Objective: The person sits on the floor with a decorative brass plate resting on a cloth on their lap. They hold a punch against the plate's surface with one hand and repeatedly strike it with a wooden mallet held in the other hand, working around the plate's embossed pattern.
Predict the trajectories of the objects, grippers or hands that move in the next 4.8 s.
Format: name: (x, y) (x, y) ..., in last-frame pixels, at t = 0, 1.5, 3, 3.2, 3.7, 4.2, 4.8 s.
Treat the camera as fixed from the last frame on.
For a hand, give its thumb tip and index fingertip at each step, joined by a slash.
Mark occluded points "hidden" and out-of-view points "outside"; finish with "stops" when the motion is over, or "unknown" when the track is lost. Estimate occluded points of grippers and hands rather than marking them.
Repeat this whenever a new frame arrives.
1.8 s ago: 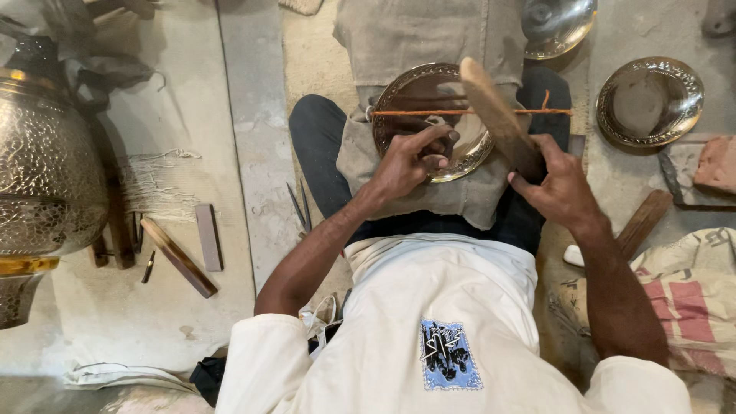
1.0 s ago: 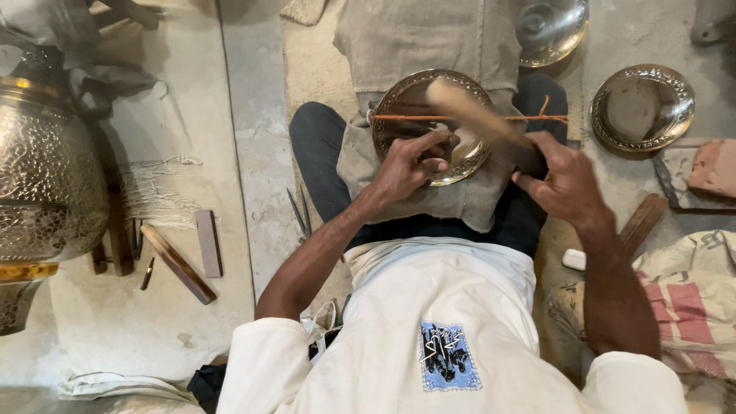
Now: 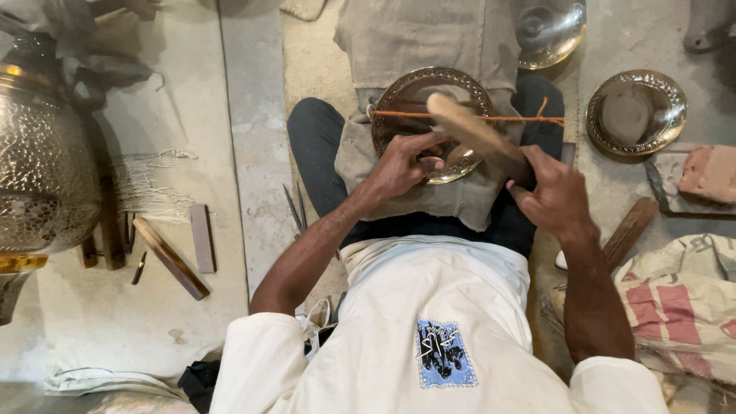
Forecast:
wooden mallet stick: (483, 140) (542, 135) (520, 162) (538, 172) (484, 176) (525, 169) (513, 137)
small metal punch: hidden (451, 146) (457, 149) (457, 150) (457, 151) (457, 152) (442, 158)
left hand: (443, 165)/(452, 131) (441, 166)/(454, 135) (439, 171)/(457, 142) (439, 169)/(457, 141) (438, 171)/(454, 143) (435, 170)/(455, 144) (443, 182)/(472, 131)
right hand: (507, 185)/(518, 157) (498, 191)/(516, 171) (486, 212)/(511, 191) (485, 212)/(505, 198) (482, 220)/(505, 204) (483, 223)/(504, 206) (487, 189)/(514, 170)

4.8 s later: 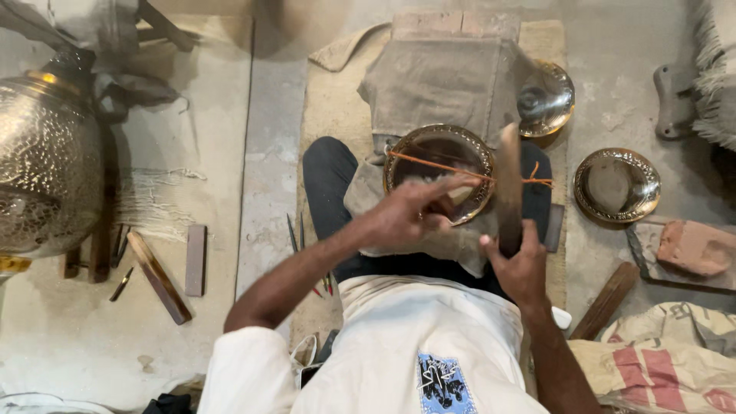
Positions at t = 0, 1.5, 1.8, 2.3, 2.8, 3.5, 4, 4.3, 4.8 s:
wooden mallet stick: (508, 193) (503, 187) (496, 166) (510, 160) (479, 194) (492, 189) (496, 190) (482, 196) (497, 199)
left hand: (445, 227)/(475, 183) (440, 215)/(450, 188) (443, 212)/(449, 184) (442, 213)/(452, 183) (442, 212)/(453, 187) stops
right hand: (482, 239)/(508, 223) (508, 247)/(534, 207) (506, 232)/(524, 195) (512, 232)/(532, 192) (513, 238)/(530, 200) (505, 247)/(523, 209) (505, 251)/(529, 212) (498, 256)/(518, 219) (500, 259)/(521, 223)

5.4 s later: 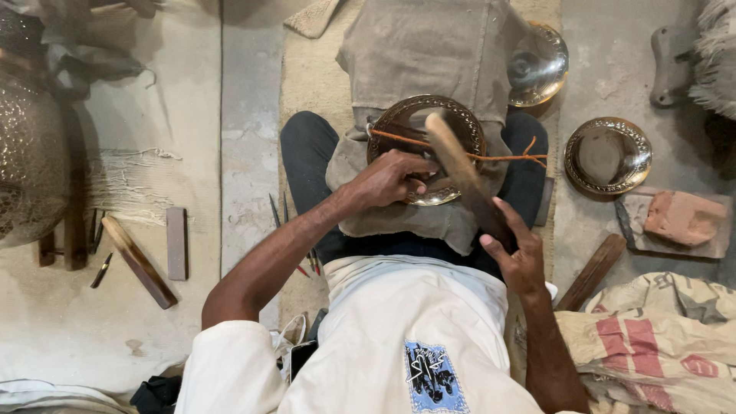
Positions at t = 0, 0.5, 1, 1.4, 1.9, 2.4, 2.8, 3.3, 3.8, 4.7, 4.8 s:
wooden mallet stick: (469, 184) (490, 180) (498, 195) (483, 197) (485, 197) (486, 210) (464, 205) (488, 207) (457, 194) (523, 63) (524, 67)
small metal punch: (438, 173) (441, 174) (434, 169) (438, 169) (438, 171) (438, 171) (438, 172) (437, 175) (410, 161) (361, 135) (365, 132)
left hand: (425, 191)/(443, 168) (421, 190)/(439, 168) (416, 186)/(435, 164) (418, 184)/(438, 160) (419, 186)/(440, 163) (419, 188)/(438, 165) (416, 189)/(439, 166) (414, 187)/(439, 167) (413, 187)/(439, 171) (367, 147)/(375, 122) (366, 142)/(371, 116)
right hand: (481, 240)/(501, 203) (475, 240)/(496, 204) (473, 243)/(481, 222) (461, 237)/(472, 230) (459, 240)/(469, 227) (457, 243)/(465, 233) (455, 245)/(461, 236) (455, 244)/(463, 230) (455, 245)/(468, 228) (491, 132)/(527, 109) (488, 138)/(518, 116)

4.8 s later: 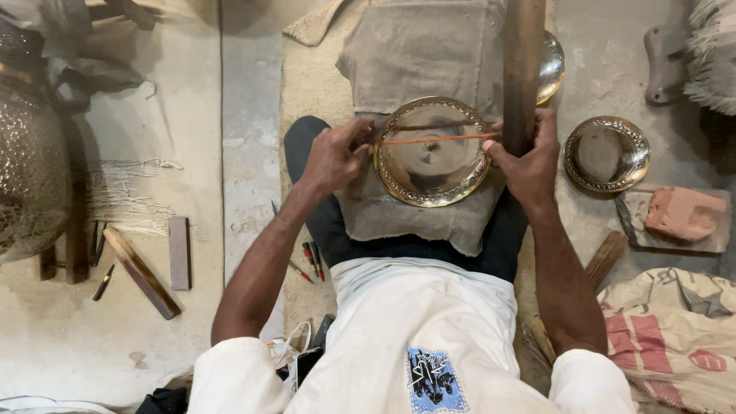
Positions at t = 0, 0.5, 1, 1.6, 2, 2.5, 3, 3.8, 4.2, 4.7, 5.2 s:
wooden mallet stick: (522, 69) (530, 93) (468, 158) (498, 112) (492, 128) (497, 133) (478, 165) (510, 137) (504, 148) (480, 167) (481, 169)
small metal punch: (366, 137) (405, 146) (440, 172) (444, 168) (446, 167) (447, 168) (443, 172) stops
left hand: (367, 147)/(372, 121) (411, 167)/(411, 145) (440, 192)/(441, 163) (442, 191)/(441, 168) (443, 192)/(443, 162) (441, 192)/(444, 165) (441, 194)/(442, 171) (440, 194)/(445, 164) (441, 195)/(448, 165) (438, 195)/(446, 167) (437, 194)/(444, 171)
right hand: (488, 140)/(518, 118) (513, 163)/(538, 126) (498, 204)/(506, 156) (508, 190)/(515, 141) (514, 197)/(520, 151) (513, 202)/(524, 157) (506, 215)/(512, 169) (510, 206)/(527, 159) (510, 212)/(519, 170) (503, 218)/(515, 175) (491, 226)/(502, 183)

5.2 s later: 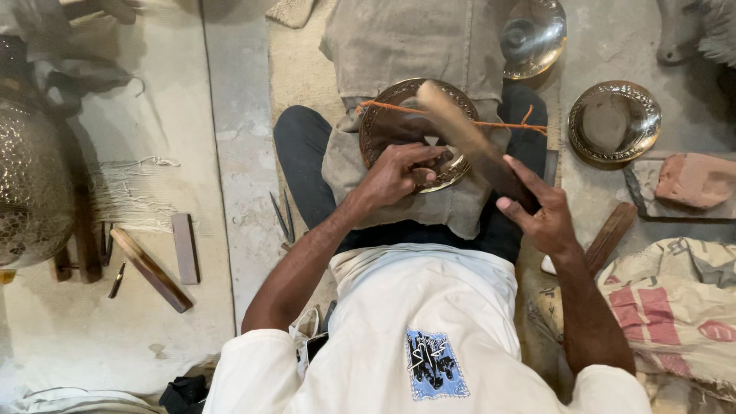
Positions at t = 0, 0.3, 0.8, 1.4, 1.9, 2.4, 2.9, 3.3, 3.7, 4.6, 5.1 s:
wooden mallet stick: (480, 147) (483, 144) (473, 137) (521, 99) (500, 129) (474, 151) (492, 133) (483, 142) (467, 159) (472, 164) (493, 171)
left hand: (435, 176)/(441, 151) (431, 174)/(434, 144) (431, 173)/(436, 144) (434, 173)/(439, 143) (432, 173)/(440, 143) (434, 173)/(441, 146) (431, 175)/(443, 146) (432, 174)/(444, 147) (431, 176)/(443, 148) (425, 179)/(439, 155) (418, 173)/(437, 151)
right hand: (492, 205)/(502, 160) (502, 200)/(518, 156) (499, 187)/(509, 144) (511, 179)/(526, 134) (510, 186)/(529, 140) (501, 201)/(509, 160) (496, 199)/(512, 159) (491, 204)/(512, 164) (493, 209)/(512, 172) (484, 221)/(504, 179) (477, 230)/(485, 214)

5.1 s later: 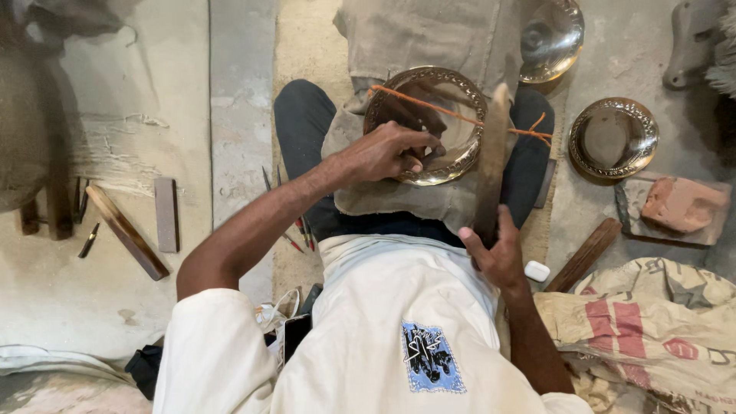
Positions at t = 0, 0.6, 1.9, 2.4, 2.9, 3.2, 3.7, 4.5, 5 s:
wooden mallet stick: (491, 173) (497, 172) (488, 179) (490, 162) (572, 44) (536, 94) (506, 137) (483, 125) (515, 112)
small metal punch: (437, 151) (440, 150) (440, 152) (433, 141) (377, 113) (426, 139) (440, 149) (442, 143) (443, 143)
left hand: (417, 166)/(439, 145) (424, 168)/(443, 144) (420, 168)/(441, 148) (422, 154)/(441, 140) (382, 140)/(383, 105) (425, 162)/(430, 131) (431, 172)/(441, 142) stops
right hand: (468, 229)/(477, 214) (458, 222)/(467, 213) (455, 228)/(459, 215) (460, 215)/(481, 200) (505, 112)/(543, 99) (511, 158)/(535, 144) (506, 189)/(523, 158) (494, 172)/(504, 131) (497, 171)/(509, 132)

